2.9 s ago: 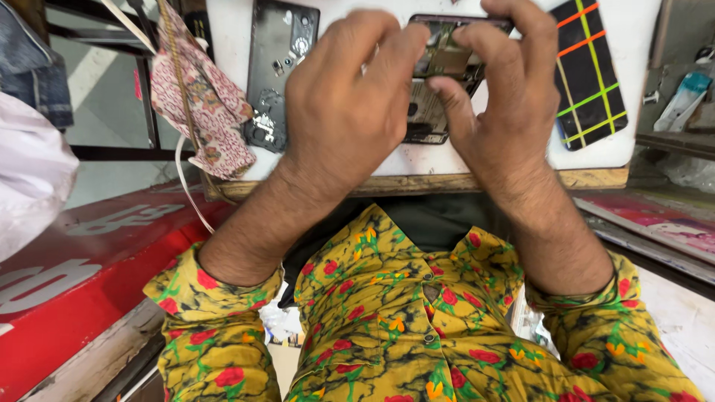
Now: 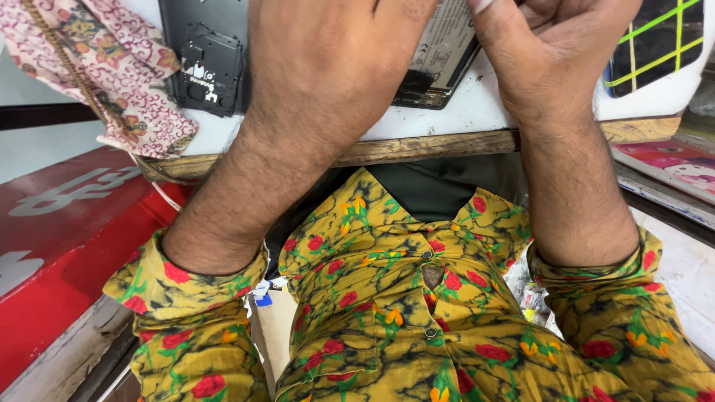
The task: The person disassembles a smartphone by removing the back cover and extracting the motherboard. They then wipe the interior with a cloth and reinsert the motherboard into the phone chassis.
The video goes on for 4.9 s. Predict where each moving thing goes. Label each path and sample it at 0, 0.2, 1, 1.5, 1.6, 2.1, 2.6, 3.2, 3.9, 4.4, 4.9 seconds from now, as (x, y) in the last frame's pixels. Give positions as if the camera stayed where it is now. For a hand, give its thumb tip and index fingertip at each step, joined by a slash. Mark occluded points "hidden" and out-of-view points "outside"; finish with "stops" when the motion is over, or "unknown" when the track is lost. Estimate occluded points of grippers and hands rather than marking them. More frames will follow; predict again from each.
opened smartphone chassis with battery: (439, 39) (436, 38) (433, 25) (447, 28) (449, 31) (445, 30) outside outside (508, 79) (499, 19) outside
green phone motherboard: hidden hidden outside outside outside outside hidden hidden hidden (517, 10) outside
right hand: outside outside (494, 6)/outside (504, 17)/outside (502, 22)/outside (497, 32)/outside (527, 4)/outside (532, 11)/outside (507, 77)/(679, 21) (510, 37)/outside outside

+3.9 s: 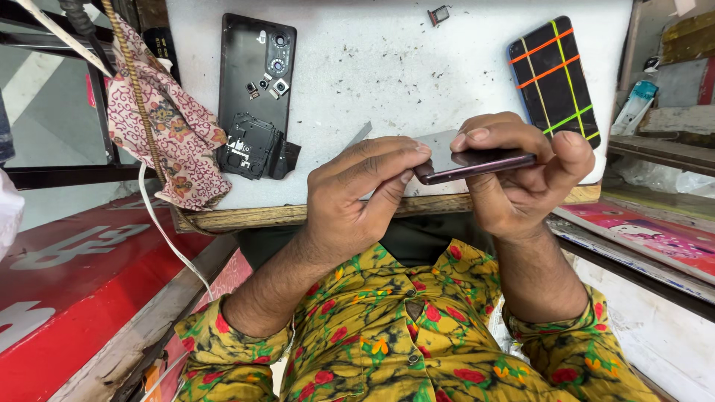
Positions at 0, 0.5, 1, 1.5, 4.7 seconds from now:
opened smartphone chassis with battery: (469, 159) (461, 119) (444, 109) (443, 109) (460, 116)
green phone motherboard: hidden (472, 115) (457, 74) (460, 80) hidden
left hand: (407, 171)/(421, 151) (415, 135)/(410, 100) (401, 99)/(421, 60) (387, 104)/(421, 63) (385, 132)/(410, 121)
right hand: (469, 156)/(558, 133) (469, 130)/(550, 84) (464, 106)/(528, 54) (481, 104)/(528, 53) (497, 98)/(534, 84)

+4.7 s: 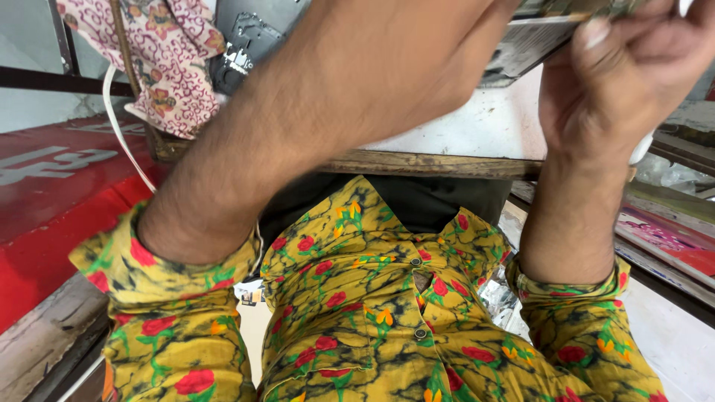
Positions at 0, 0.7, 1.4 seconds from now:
opened smartphone chassis with battery: (534, 39) (506, 118) (498, 105)
left hand: (461, 33)/(500, 21) (458, 140)/(467, 128) (433, 124)/(434, 115)
right hand: (596, 16)/(648, 3) (516, 186)/(537, 176) (494, 170)/(511, 174)

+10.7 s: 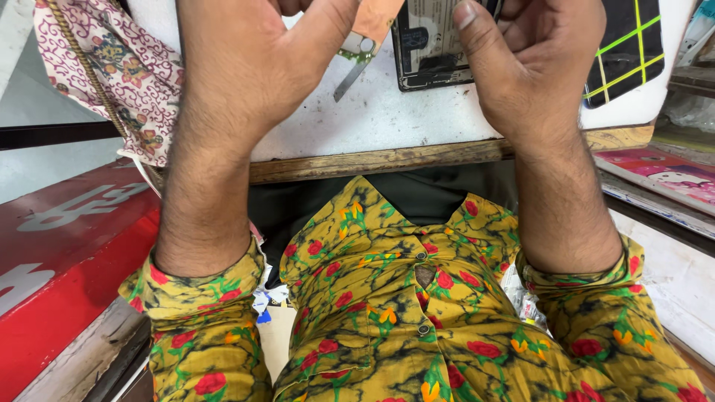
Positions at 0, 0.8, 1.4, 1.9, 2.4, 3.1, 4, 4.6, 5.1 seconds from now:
opened smartphone chassis with battery: (438, 31) (451, 28) (445, 36) (416, 50) (437, 46) (481, 31) (491, 11) (499, 26) (512, 24)
green phone motherboard: (371, 25) (240, 13) (307, 39) (307, 39) (307, 39) (307, 39) (303, 17) (490, 309) (421, 202)
left hand: outside/(324, 10) (279, 16)/outside (355, 17)/(340, 2) outside/(337, 15) outside/(347, 10) (242, 37)/(214, 5) (290, 57)/outside (387, 317)/(455, 244) (372, 251)/(378, 174)
right hand: (465, 12)/(495, 4) (481, 27)/outside (463, 63)/(506, 18) (429, 89)/(430, 67) (451, 69)/(482, 35) (502, 39)/outside (515, 34)/outside (523, 44)/outside (529, 49)/outside

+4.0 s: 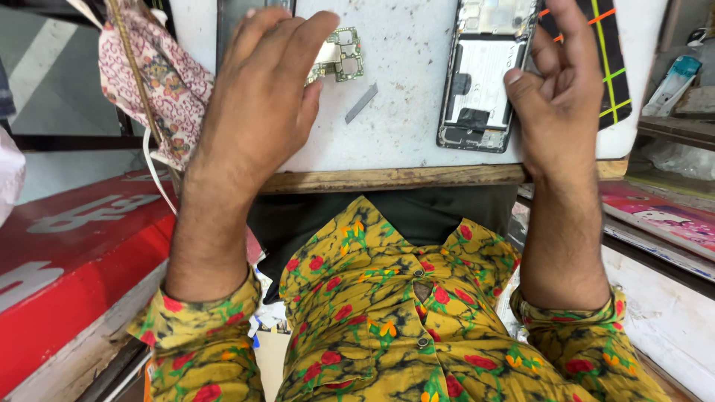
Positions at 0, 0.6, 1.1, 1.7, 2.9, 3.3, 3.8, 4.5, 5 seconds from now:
opened smartphone chassis with battery: (489, 56) (496, 68) (508, 67) (498, 75) (496, 125) (495, 128) (484, 132) (470, 144) (472, 150)
green phone motherboard: (333, 56) (493, 307) (432, 215) (278, 78) stops
pink floral cloth: (151, 84) (151, 84) (151, 84) (151, 84) (151, 84) (184, 75) (168, 72) (431, 168) (452, 63)
left hand: (314, 87)/(322, 23) (402, 314)/(461, 253) (386, 259)/(393, 190) (381, 134)/(369, 84) (389, 128)/(378, 121) (164, 77)/(164, 72) (197, 111)/(152, 57) (397, 163)/(411, 138) (445, 111)/(478, 75)
right hand: (510, 76)/outside (517, 84)/(574, 12) (522, 89)/(604, 21) (513, 100)/(609, 24) (494, 134)/(473, 79) (494, 135)/(467, 90) (485, 141)/(454, 99) (471, 160)/(448, 104) (478, 170)/(453, 100)

